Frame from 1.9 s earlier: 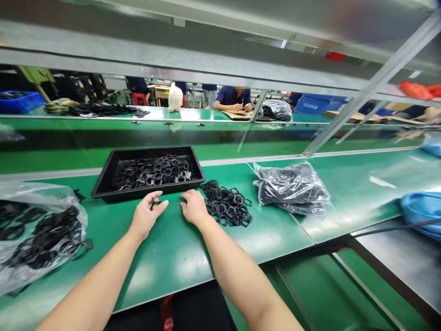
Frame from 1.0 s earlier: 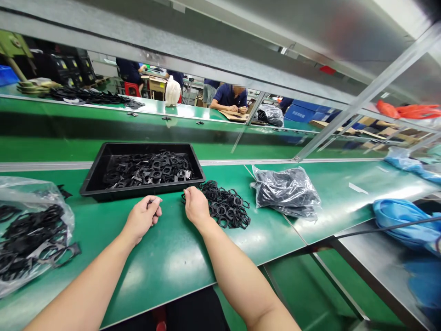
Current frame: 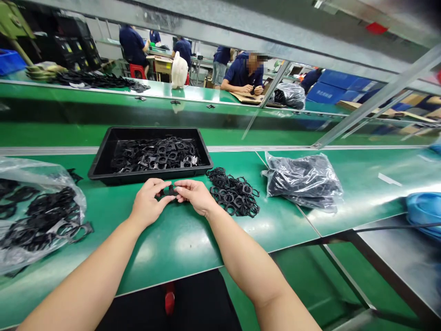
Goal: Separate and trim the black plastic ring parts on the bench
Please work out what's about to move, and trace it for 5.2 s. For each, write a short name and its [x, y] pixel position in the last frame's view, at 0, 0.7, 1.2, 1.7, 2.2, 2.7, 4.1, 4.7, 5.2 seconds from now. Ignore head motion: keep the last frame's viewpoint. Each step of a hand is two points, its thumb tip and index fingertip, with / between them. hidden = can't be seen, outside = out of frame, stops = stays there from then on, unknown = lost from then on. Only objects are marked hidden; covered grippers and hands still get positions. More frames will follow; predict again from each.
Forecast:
left hand: [174, 195]/[173, 183] [170, 189]/[168, 182] [170, 193]/[167, 186] [173, 193]/[171, 187] [173, 195]/[171, 184] [174, 196]/[174, 186] [166, 186]/[165, 190] [167, 187]/[169, 189] [171, 190]/[171, 183]

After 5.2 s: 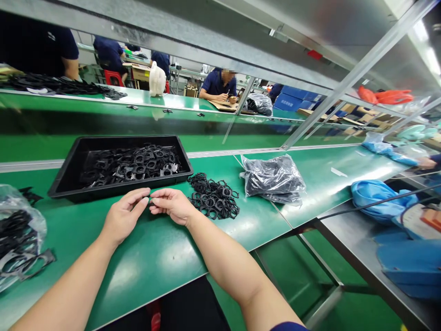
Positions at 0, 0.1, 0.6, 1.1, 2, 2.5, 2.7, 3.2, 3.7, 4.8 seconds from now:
left hand: [149, 200]/[150, 193] [151, 202]/[153, 198] [147, 197]/[155, 202] [149, 199]/[155, 202] [142, 197]/[151, 194] stops

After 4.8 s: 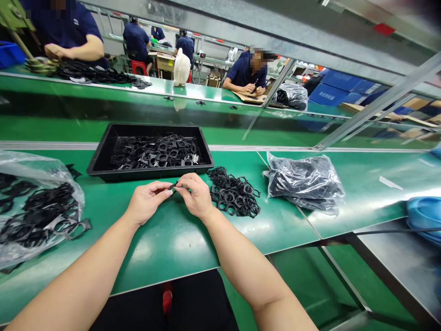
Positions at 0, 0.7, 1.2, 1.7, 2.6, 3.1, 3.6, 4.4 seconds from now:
flat black plastic plate with round hole: [79, 229] [79, 229] [79, 229] [79, 229] [79, 229] [78, 230] [94, 198] [166, 185]
left hand: [172, 192]/[172, 185] [173, 192]/[173, 187] [168, 185]/[165, 176] [168, 189]/[164, 180] [78, 163]/[69, 158] [89, 233]/[87, 216] [102, 208]/[107, 194] [170, 188]/[168, 177]
right hand: [177, 187]/[176, 188] [178, 186]/[177, 182] [174, 187]/[177, 181] [171, 190]/[174, 189] [185, 192]/[185, 190] [181, 197]/[182, 193] [182, 197]/[185, 196] [178, 185]/[180, 188]

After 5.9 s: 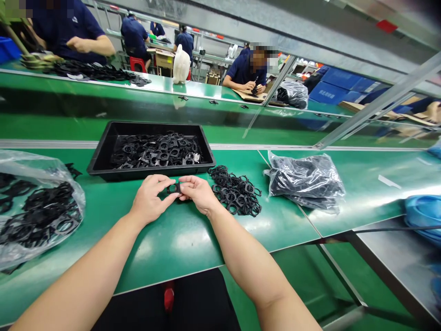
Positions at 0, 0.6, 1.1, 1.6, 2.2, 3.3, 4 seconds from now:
black plastic ring: [182, 194] [176, 188] [175, 187] [173, 186] [172, 188] stops
left hand: [175, 193]/[176, 183] [177, 193]/[176, 182] [177, 193]/[177, 182] [171, 182]/[171, 183] [171, 182]/[169, 187] [172, 183]/[176, 186] [173, 186]/[178, 187]

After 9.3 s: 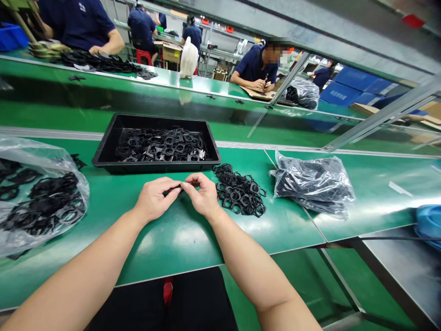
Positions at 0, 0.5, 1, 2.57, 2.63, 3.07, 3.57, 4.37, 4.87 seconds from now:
flat black plastic plate with round hole: hidden hidden hidden hidden hidden hidden [81, 191] [161, 205] [167, 178]
black plastic ring: hidden hidden hidden hidden hidden hidden hidden [197, 206] [181, 186]
left hand: [180, 190]/[185, 187] [177, 186]/[178, 179] [175, 185]/[170, 173] [64, 201]/[55, 192] [60, 198]/[53, 192] [58, 192]/[50, 189] [100, 193]/[96, 179] [171, 212]/[170, 195] [173, 184]/[173, 171]
right hand: [183, 183]/[185, 182] [184, 180]/[185, 180] [179, 184]/[180, 183] [205, 184]/[199, 180] [206, 185]/[198, 181] [199, 187]/[197, 184] [206, 208]/[202, 200] [198, 200]/[197, 197] [180, 175]/[181, 175]

